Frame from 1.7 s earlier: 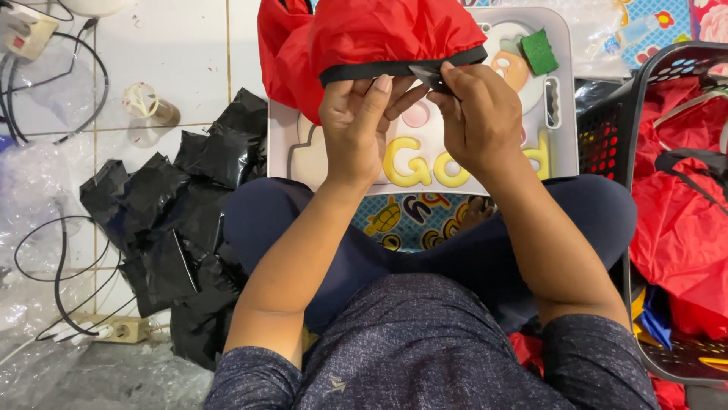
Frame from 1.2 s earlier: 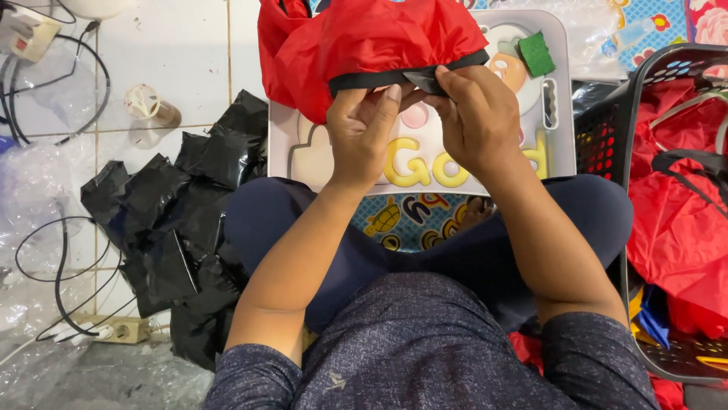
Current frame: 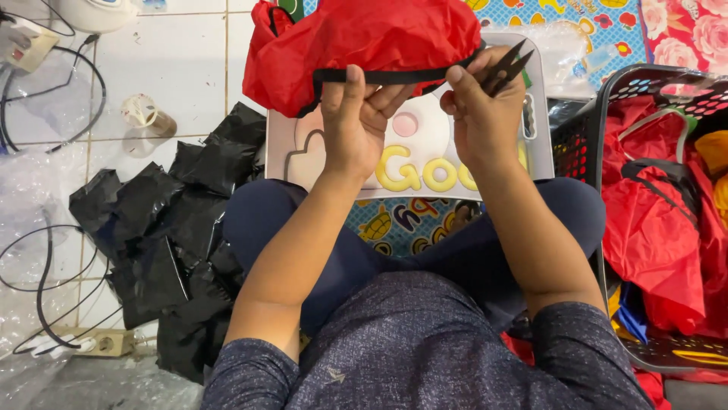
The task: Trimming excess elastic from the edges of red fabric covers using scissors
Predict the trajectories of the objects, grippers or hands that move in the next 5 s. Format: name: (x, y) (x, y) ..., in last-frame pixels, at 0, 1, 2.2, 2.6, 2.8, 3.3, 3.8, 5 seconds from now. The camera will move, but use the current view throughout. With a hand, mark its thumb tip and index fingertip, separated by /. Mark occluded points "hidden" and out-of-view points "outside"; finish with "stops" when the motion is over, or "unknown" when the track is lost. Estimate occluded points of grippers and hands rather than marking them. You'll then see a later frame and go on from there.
red fabric cover with black elastic trim: (364, 48) (355, 41) (356, 42) (356, 42) (357, 43) (365, 56) (388, 55) (384, 52)
black thread snips: (503, 71) (442, 87) (436, 83) (432, 85) (433, 85) (513, 72) (536, 54) (422, 87)
left hand: (349, 76)/(360, 49) (345, 67)/(347, 40) (370, 73)/(357, 40) (371, 73)/(359, 38) (375, 72)/(363, 42) (404, 85)/(414, 70) (356, 73)/(381, 76) (381, 77)/(392, 65)
right hand: (456, 74)/(476, 72) (429, 97)/(439, 73) (434, 93)/(442, 79) (428, 96)/(439, 79) (432, 97)/(440, 79) (465, 72)/(494, 64) (490, 59)/(516, 52) (421, 98)/(433, 78)

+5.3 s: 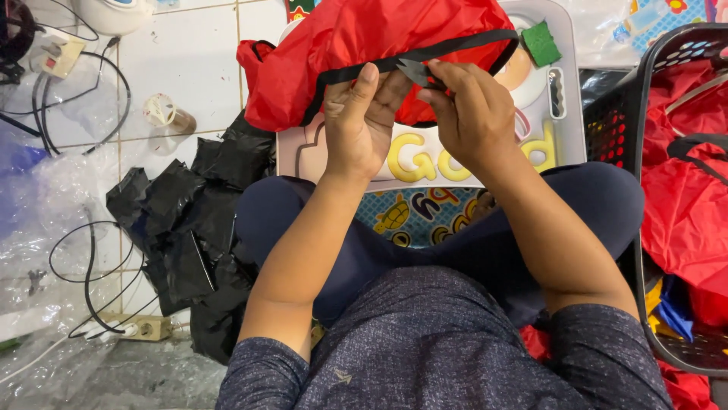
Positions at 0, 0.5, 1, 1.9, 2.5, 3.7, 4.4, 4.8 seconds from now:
red fabric cover with black elastic trim: (371, 43) (369, 46) (367, 49) (365, 58) (366, 60) (370, 65) (339, 76) (401, 104)
black thread snips: (423, 75) (426, 75) (425, 78) (414, 87) (424, 89) (574, 37) (451, 101) (478, 75)
left hand: (369, 72)/(380, 52) (375, 76)/(385, 53) (376, 80)/(394, 63) (387, 94)/(405, 72) (375, 92)/(412, 86) (335, 75)/(371, 68) (394, 86)/(391, 127) (405, 80)/(395, 58)
right hand: (423, 84)/(435, 64) (426, 83)/(436, 67) (429, 84)/(437, 71) (414, 93)/(427, 82) (419, 98)/(434, 79) (521, 29)/(534, 20) (425, 92)/(422, 66) (468, 65)/(459, 43)

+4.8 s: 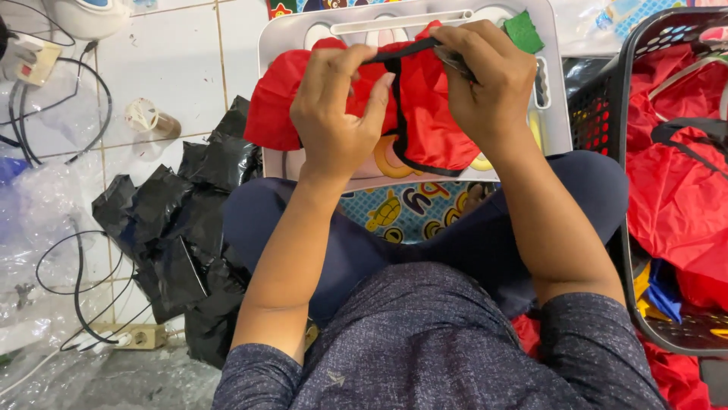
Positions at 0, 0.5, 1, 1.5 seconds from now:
red fabric cover with black elastic trim: (381, 97) (390, 103) (357, 95) (322, 81)
black thread snips: (457, 64) (464, 64) (438, 52) (396, 78)
left hand: (384, 73)/(372, 50) (394, 84)/(389, 68) (366, 72)/(358, 62) (366, 70)/(359, 64)
right hand: (447, 54)/(436, 31) (446, 49)/(434, 30) (428, 65)/(435, 32) (396, 85)/(402, 69)

